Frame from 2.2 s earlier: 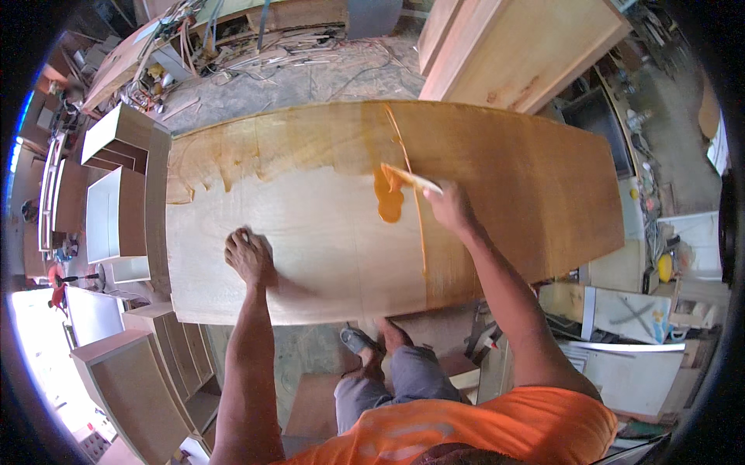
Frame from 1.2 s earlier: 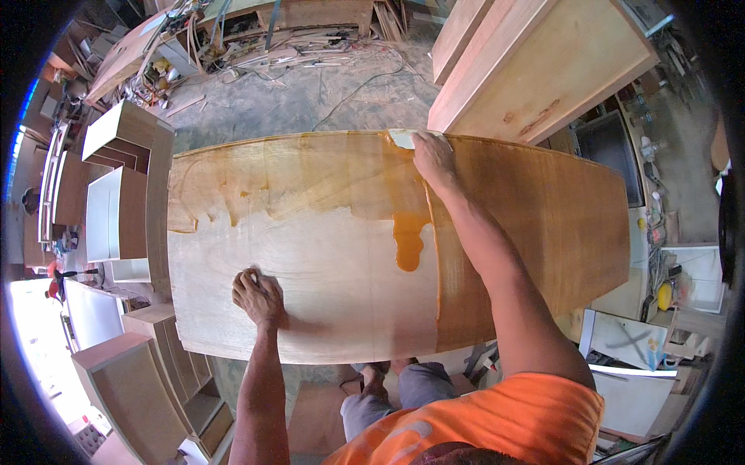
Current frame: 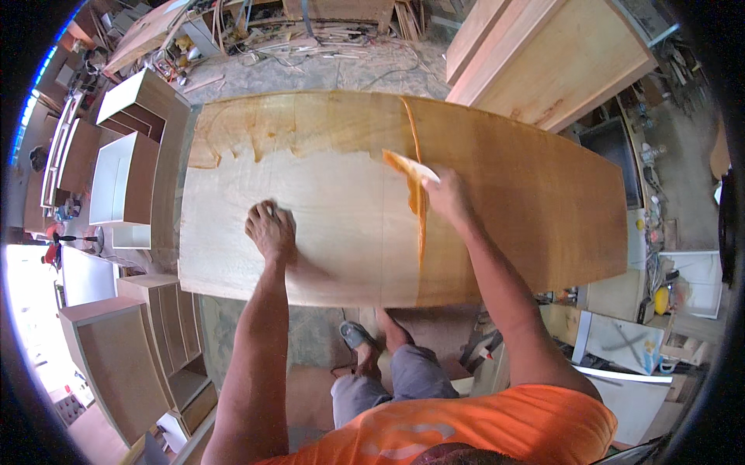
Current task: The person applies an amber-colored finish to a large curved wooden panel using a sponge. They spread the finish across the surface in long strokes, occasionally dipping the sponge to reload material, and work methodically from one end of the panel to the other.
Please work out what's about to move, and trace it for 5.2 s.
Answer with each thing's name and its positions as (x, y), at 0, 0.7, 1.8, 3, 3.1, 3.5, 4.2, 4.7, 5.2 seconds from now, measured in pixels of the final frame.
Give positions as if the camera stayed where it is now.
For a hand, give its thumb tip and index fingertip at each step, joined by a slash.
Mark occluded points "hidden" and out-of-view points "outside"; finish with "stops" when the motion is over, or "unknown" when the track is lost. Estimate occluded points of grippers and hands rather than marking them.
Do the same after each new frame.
white flat rectangular spreader: (412, 167) (408, 107) (415, 106) (363, 120) (366, 140) (415, 196) (473, 136) (467, 343) (456, 109)
left hand: (278, 211)/(269, 205) (280, 214)/(269, 207) (280, 213)/(269, 204) (246, 212)/(230, 201) (246, 210)/(230, 199) (245, 213)/(228, 202) (238, 218)/(221, 207) (240, 212)/(223, 204) (243, 213)/(229, 201)
right hand: (426, 187)/(428, 181) (412, 113)/(408, 106) (428, 116)/(424, 112) (376, 136)/(376, 131) (363, 148)/(363, 144) (420, 210)/(413, 196) (486, 151)/(477, 140) (489, 344)/(479, 333) (472, 119)/(464, 113)

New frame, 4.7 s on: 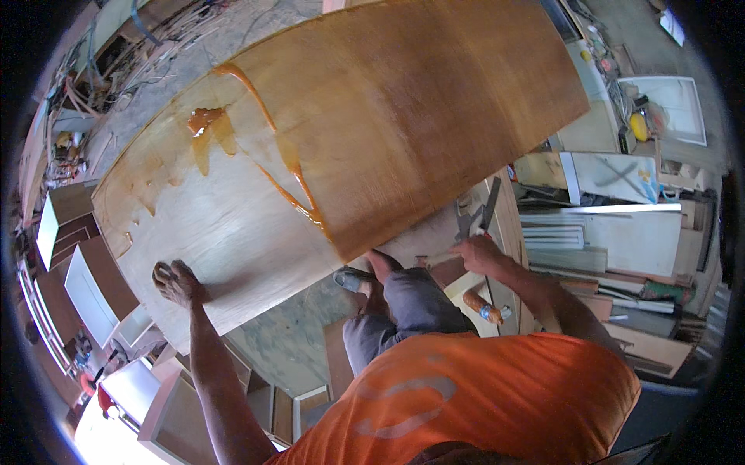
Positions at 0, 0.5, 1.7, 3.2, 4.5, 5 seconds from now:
white flat rectangular spreader: (442, 256) (303, 28) (423, 200) (240, 61) (206, 107) (216, 79)
right hand: (467, 248)/(451, 240) (326, 28)/(315, 27) (441, 209)/(426, 198) (254, 62)/(251, 58) (223, 107)/(215, 99) (227, 85)/(217, 77)

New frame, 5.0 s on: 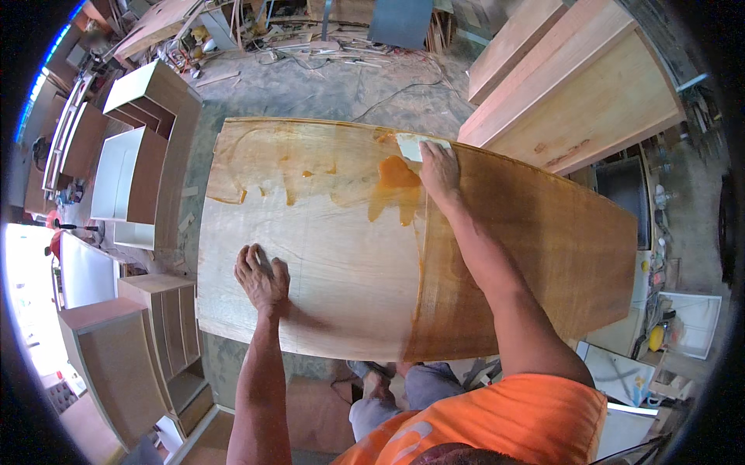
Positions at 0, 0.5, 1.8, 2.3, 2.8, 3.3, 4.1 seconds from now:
white flat rectangular spreader: (420, 148) (425, 154) (390, 141) (395, 146) (397, 198) (371, 384) (368, 129)
left hand: (274, 263)/(253, 248) (275, 262)/(256, 247) (274, 263)/(255, 249) (274, 262)/(254, 248) (275, 263)/(256, 249) (256, 277)/(250, 262) (218, 297)/(196, 289)
right hand: (425, 160)/(421, 147) (432, 165)/(430, 161) (393, 150)/(392, 140) (398, 150)/(397, 144) (409, 214)/(410, 211) (383, 382)/(386, 371) (378, 140)/(378, 135)

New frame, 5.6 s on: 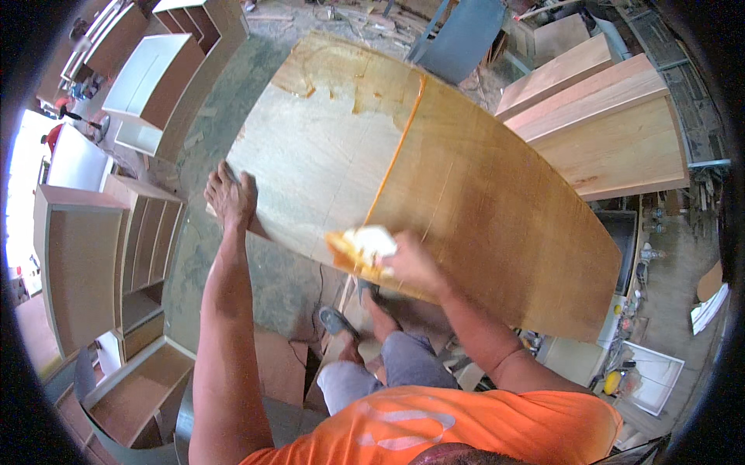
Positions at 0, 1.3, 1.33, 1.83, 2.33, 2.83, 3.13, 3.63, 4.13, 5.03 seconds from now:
white flat rectangular spreader: (365, 246) (425, 79) (424, 81) (419, 95) (346, 272) (353, 124) (335, 165) (464, 156) (425, 280) (423, 317)
right hand: (378, 257)/(384, 252) (431, 90)/(432, 85) (430, 90)/(431, 86) (430, 109)/(430, 110) (356, 290)/(357, 284) (334, 137)/(337, 132) (367, 173)/(359, 169) (473, 174)/(471, 168) (433, 285)/(423, 272) (437, 331)/(438, 328)

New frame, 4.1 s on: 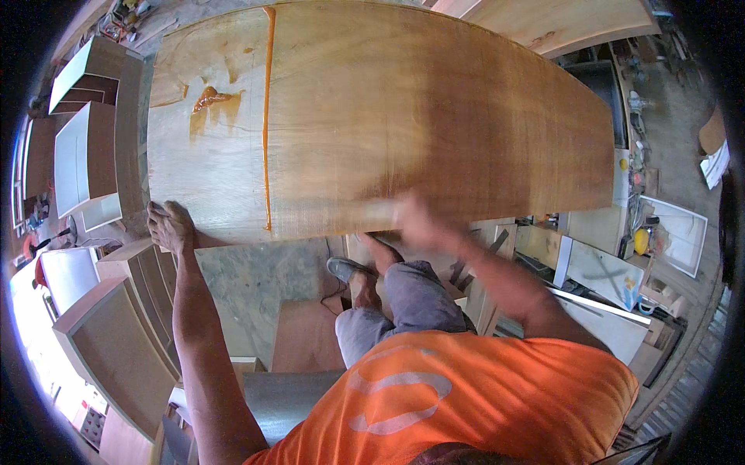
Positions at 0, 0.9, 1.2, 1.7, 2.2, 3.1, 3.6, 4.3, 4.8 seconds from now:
white flat rectangular spreader: (378, 213) (401, 247) (481, 30) (352, 166) (381, 157) (267, 11) outside (283, 280) (233, 29)
right hand: (388, 215)/(374, 205) (422, 256)/(423, 252) (481, 38)/(486, 39) (366, 181)/(358, 168) (392, 164)/(385, 159) (278, 12)/(281, 11) (297, 4)/(300, 3) (302, 272)/(300, 270) (245, 32)/(246, 27)

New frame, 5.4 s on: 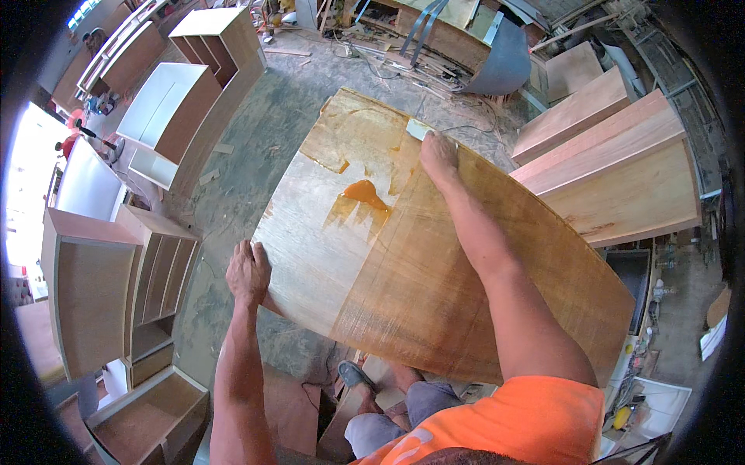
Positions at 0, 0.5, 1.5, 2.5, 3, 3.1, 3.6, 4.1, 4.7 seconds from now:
white flat rectangular spreader: (421, 131) (391, 183) (395, 123) (411, 121) (364, 179) (341, 221) (326, 292) (387, 128) (323, 71)
right hand: (430, 142)/(433, 140) (403, 196)/(407, 195) (397, 128)/(401, 125) (424, 136)/(426, 136) (378, 191)/(385, 194) (357, 234)/(362, 235) (341, 300)/(342, 297) (399, 142)/(402, 143) (324, 84)/(335, 81)

